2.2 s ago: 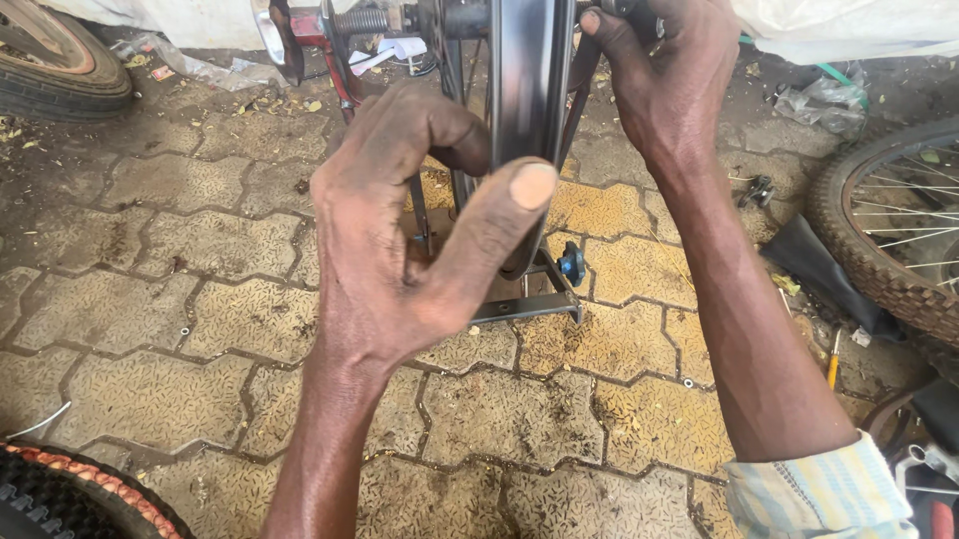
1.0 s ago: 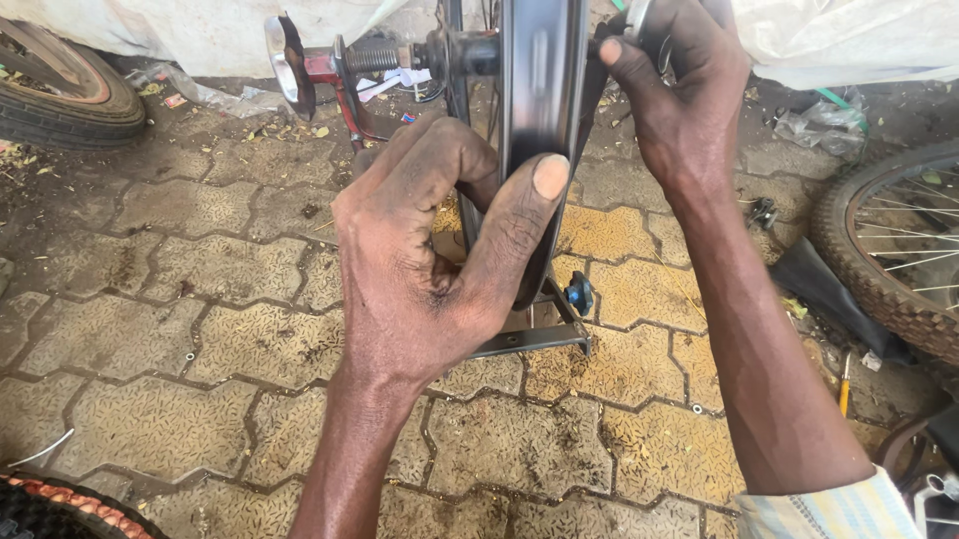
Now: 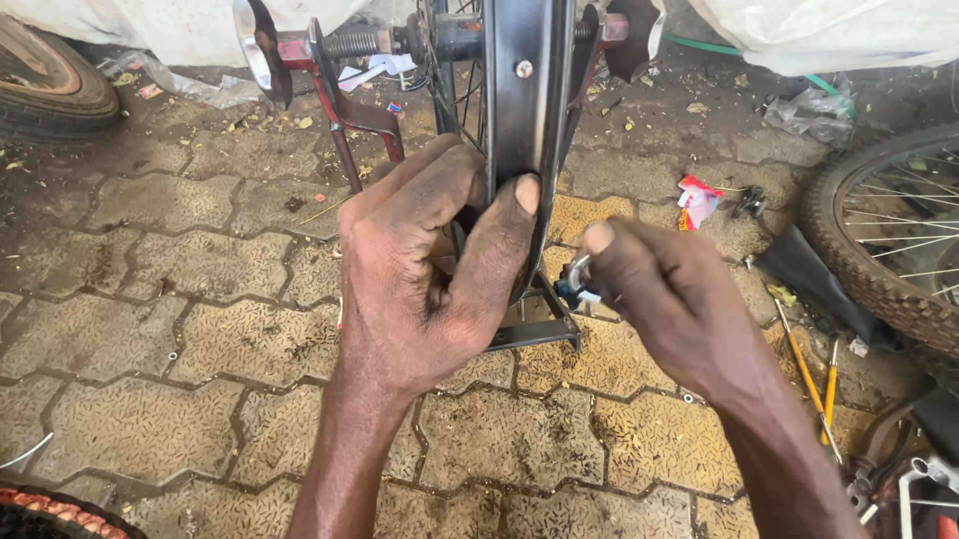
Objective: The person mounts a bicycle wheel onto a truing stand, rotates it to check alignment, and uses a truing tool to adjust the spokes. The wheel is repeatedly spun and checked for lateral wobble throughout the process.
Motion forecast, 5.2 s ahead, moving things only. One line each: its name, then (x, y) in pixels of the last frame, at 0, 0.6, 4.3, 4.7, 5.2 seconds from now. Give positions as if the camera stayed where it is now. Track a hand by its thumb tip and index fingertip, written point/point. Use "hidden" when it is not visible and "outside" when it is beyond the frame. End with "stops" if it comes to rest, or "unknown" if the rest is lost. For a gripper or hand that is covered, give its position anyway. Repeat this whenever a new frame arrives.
round silver spoke wrench: (583, 279) (566, 293) hidden hidden hidden
left hand: (519, 184)/(486, 243) (523, 173)/(495, 217) outside/(282, 8) outside/(282, 32) (347, 9)/(336, 73)
right hand: (576, 262)/(559, 275) (589, 263)/(585, 301) (614, 29)/(616, 37) (618, 36)/(615, 39) (627, 19)/(625, 29)

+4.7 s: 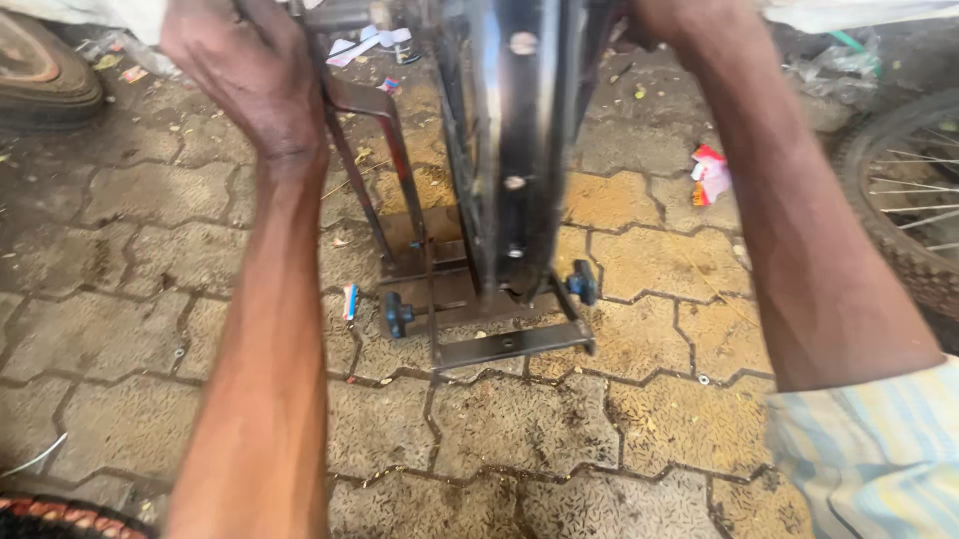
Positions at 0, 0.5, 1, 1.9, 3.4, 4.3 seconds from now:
black bicycle wheel without tire: (512, 135) (512, 135) (512, 135) (502, 158) (495, 160) (508, 184)
round silver spoke wrench: hidden hidden hidden (728, 56) (627, 255) (653, 254)
left hand: outside/(257, 26) (321, 12)/(314, 86) (420, 242)/(437, 295) (529, 241)/(516, 236) (402, 261)/(440, 231) (534, 299)/(476, 258)
right hand: (626, 12)/(623, 16) outside/(633, 4) outside/(635, 8) (682, 97)/(684, 90) (601, 311)/(618, 277) (638, 276)/(636, 270)

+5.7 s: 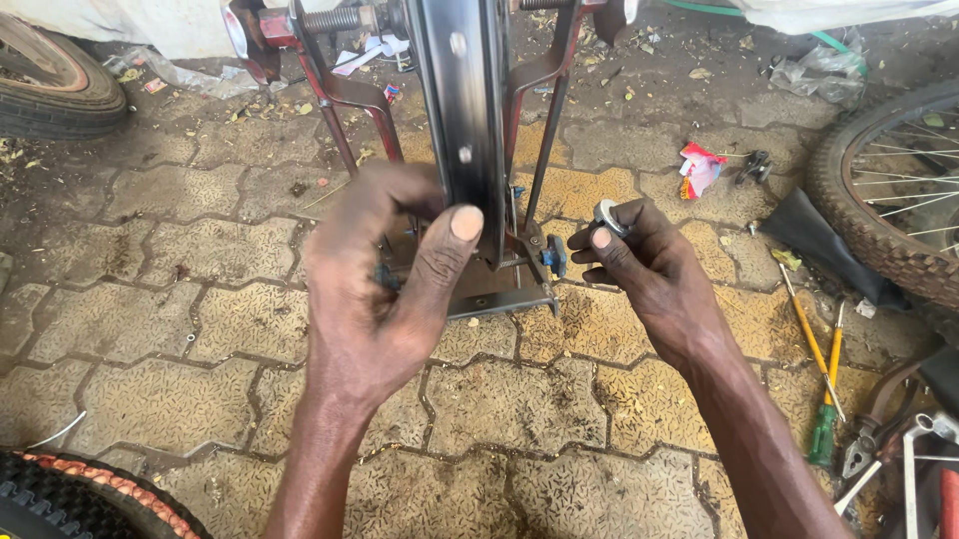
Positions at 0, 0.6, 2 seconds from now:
black bicycle wheel without tire: (465, 120) (457, 97) (482, 117)
round silver spoke wrench: (610, 219) (604, 195) hidden
left hand: (465, 213)/(454, 209) (469, 251)/(455, 212) outside
right hand: (600, 236)/(599, 239) (589, 232)/(634, 161) outside

